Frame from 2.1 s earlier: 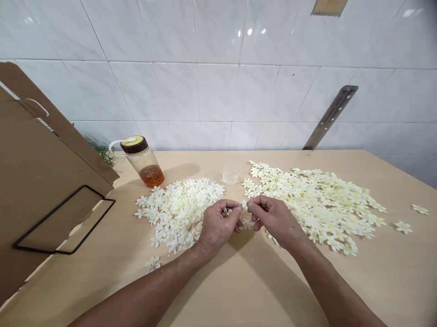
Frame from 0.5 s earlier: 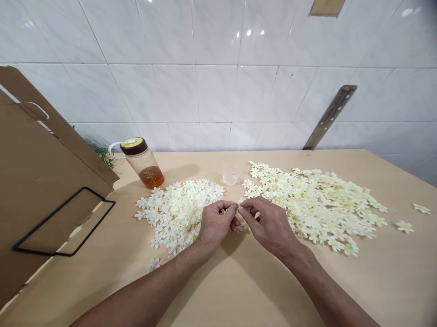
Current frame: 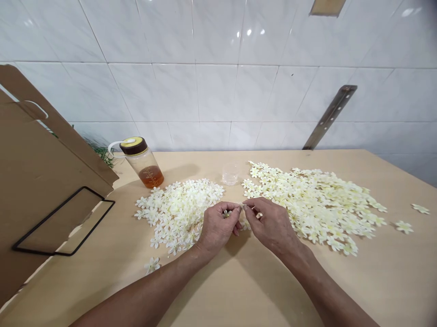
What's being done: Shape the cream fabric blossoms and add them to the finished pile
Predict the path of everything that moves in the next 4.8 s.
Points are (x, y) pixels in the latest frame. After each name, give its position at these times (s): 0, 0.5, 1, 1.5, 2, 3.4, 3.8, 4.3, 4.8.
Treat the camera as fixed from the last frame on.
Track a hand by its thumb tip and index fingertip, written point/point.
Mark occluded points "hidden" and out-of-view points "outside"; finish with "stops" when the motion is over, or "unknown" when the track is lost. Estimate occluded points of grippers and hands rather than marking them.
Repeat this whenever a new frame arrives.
small stack of cream fabric blossoms: (242, 207) (245, 206) (235, 202) (241, 203) (241, 204) (220, 192) (215, 193) (228, 206) (234, 206)
left hand: (241, 208)/(242, 211) (240, 208)/(240, 210) (232, 202)/(233, 204) (237, 197)/(235, 211) (238, 199)/(233, 209) (223, 186)/(218, 184) (215, 196)/(220, 187) (234, 206)/(234, 198) (233, 197)/(234, 188)
right hand: (249, 208)/(243, 209) (256, 203)/(252, 206) (258, 200)/(256, 201) (254, 204)/(247, 203) (249, 204)/(246, 194) (240, 218)/(230, 216) (240, 213)/(232, 205) (235, 213)/(233, 206) (241, 210)/(235, 209)

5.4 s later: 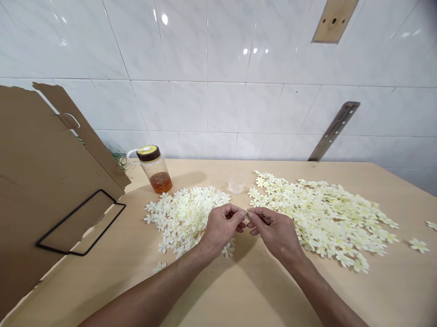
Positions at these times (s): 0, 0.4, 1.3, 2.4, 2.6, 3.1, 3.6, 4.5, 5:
right hand: (249, 215)/(246, 214) (252, 219)/(246, 226) (250, 215)/(246, 215) (248, 214)/(246, 216) (249, 212)/(246, 216) (254, 209)/(253, 216) (261, 204)/(261, 211) (256, 217)/(251, 216) (251, 214)/(246, 220)

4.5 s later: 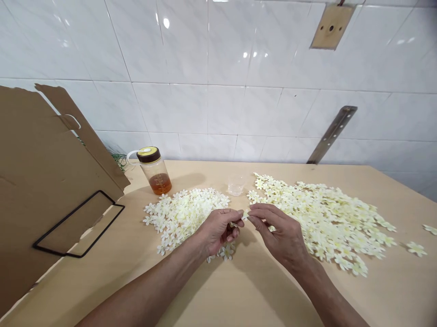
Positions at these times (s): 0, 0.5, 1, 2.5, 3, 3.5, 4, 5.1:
small stack of cream fabric blossoms: (246, 215) (248, 217) (249, 220) (235, 213) (245, 214) (248, 217) (248, 217) (246, 221)
left hand: (244, 211)/(241, 221) (247, 214)/(242, 222) (242, 208)/(236, 218) (235, 213)/(240, 203) (247, 214)/(245, 216) (244, 218)/(254, 216) (238, 208)/(240, 206) (241, 208)/(243, 213)
right hand: (256, 220)/(250, 219) (250, 217)/(245, 222) (251, 216)/(253, 225) (245, 216)/(237, 219) (250, 214)/(247, 218) (252, 213)/(249, 222) (252, 218)/(250, 224) (250, 218)/(253, 231)

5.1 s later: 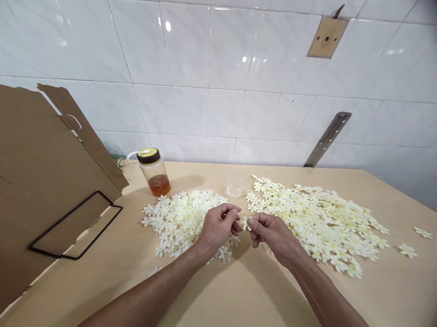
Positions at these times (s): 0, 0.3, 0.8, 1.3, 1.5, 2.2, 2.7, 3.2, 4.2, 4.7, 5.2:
left hand: (240, 210)/(241, 215) (241, 212)/(244, 215) (244, 212)/(246, 220) (245, 214)/(242, 222) (241, 213)/(239, 221) (247, 216)/(246, 223) (243, 212)/(245, 221) (248, 218)/(247, 223) (245, 215)/(247, 223) stops
right hand: (249, 220)/(252, 233) (250, 215)/(256, 232) (249, 217)/(250, 231) (249, 216)/(246, 227) (248, 220)/(248, 219) (251, 222)/(245, 228) (248, 220)/(244, 221) (252, 220)/(247, 220) (250, 218)/(246, 215) (250, 219)/(247, 219) (249, 218)/(246, 220)

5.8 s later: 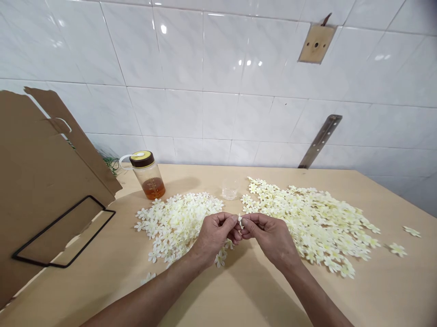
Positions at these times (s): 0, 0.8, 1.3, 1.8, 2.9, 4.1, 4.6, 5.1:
left hand: (238, 217)/(241, 227) (239, 221)/(240, 228) (234, 220)/(236, 226) (234, 218)/(235, 222) (236, 216)/(235, 224) (234, 215)/(228, 222) (240, 219)/(237, 229) (227, 210)/(223, 217)
right hand: (245, 220)/(240, 221) (245, 221)/(240, 223) (252, 219)/(250, 222) (245, 219)/(245, 225) (243, 228)/(235, 225) (246, 219)/(252, 234) (243, 223)/(248, 241) (248, 221)/(250, 234)

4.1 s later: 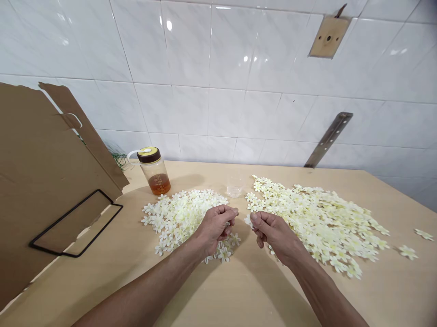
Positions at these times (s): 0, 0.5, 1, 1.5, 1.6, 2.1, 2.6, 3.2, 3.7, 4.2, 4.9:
small stack of cream fabric blossoms: (249, 221) (248, 226) (251, 224) (249, 224) (249, 225) (248, 222) (249, 223) (245, 223) (223, 207) (240, 218) (246, 218)
left hand: (240, 211)/(234, 218) (247, 216)/(243, 226) (233, 206)/(229, 214) (246, 216)/(245, 228) (248, 220)/(246, 228) (243, 216)/(240, 224) (240, 209)/(236, 218) (218, 203)/(217, 195) (226, 200)/(224, 196) (239, 216)/(245, 209) (231, 207)/(234, 204)
right hand: (252, 216)/(258, 231) (249, 220)/(253, 237) (254, 218)/(255, 231) (251, 219)/(252, 230) (250, 220)/(251, 231) (249, 224)/(249, 230) (252, 218)/(254, 235) (249, 216)/(252, 235) (234, 238)/(227, 236) (245, 217)/(237, 223) (248, 217)/(248, 226)

